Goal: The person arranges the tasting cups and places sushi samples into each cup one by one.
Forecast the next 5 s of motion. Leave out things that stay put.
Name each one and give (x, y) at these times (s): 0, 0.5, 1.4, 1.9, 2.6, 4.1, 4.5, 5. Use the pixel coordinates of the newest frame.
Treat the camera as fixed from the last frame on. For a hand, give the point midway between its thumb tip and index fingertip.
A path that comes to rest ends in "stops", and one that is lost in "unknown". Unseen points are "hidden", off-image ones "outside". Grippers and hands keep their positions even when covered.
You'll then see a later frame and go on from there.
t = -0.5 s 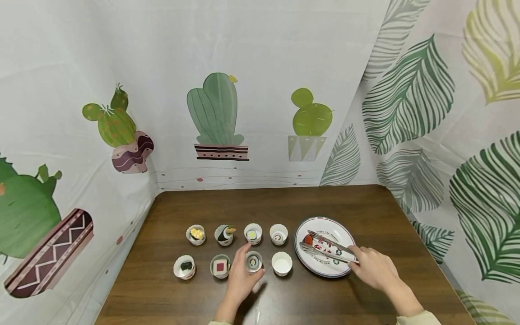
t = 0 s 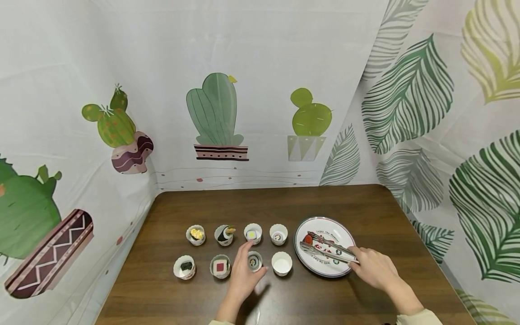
metal tongs: (331, 248) (332, 249) (333, 247) (333, 247) (331, 248) (313, 258) stops
red roe sushi piece: (308, 240) (308, 240) (308, 240) (310, 238) (306, 238) (285, 252) stops
left hand: (262, 256) (268, 255) (283, 260) stops
right hand: (352, 258) (353, 258) (356, 256) (357, 257) (355, 257) (334, 264) stops

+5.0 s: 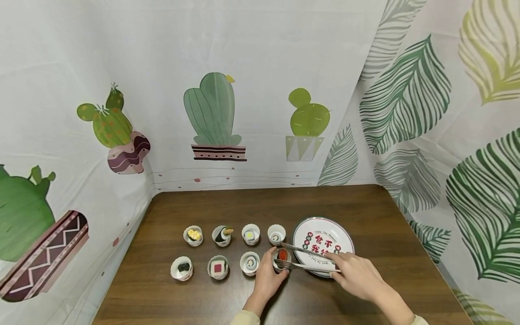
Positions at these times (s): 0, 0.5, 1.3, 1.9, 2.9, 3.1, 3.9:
metal tongs: (310, 258) (314, 256) (321, 251) (336, 253) (344, 257) (344, 257) (348, 260)
left hand: (283, 260) (283, 260) (283, 260) (283, 260) (285, 254) (283, 252) (267, 248)
right hand: (330, 265) (334, 263) (342, 262) (357, 268) (363, 274) (364, 274) (367, 279)

